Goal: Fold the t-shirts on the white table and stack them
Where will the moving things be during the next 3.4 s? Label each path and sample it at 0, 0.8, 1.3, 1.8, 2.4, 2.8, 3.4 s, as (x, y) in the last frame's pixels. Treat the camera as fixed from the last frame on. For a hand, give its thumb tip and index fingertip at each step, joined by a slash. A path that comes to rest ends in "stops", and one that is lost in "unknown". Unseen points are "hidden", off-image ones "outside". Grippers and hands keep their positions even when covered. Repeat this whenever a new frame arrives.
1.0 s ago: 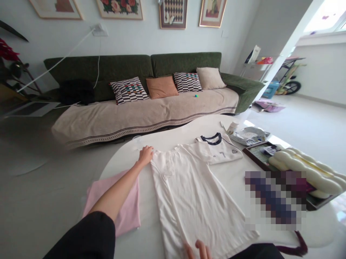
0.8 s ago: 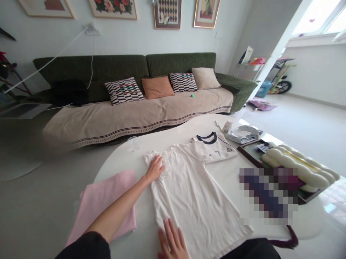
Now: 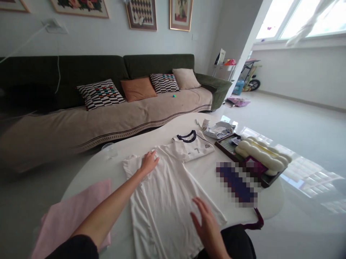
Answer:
plain white t-shirt: (165, 198) (158, 208) (157, 214) (154, 206) (153, 192) (153, 195) (153, 198)
right hand: (193, 213)/(192, 201) (191, 242)/(177, 232) (191, 251)/(180, 245) (181, 234)/(177, 234) (175, 216)/(173, 203) (173, 221)/(174, 205) (177, 221)/(174, 205)

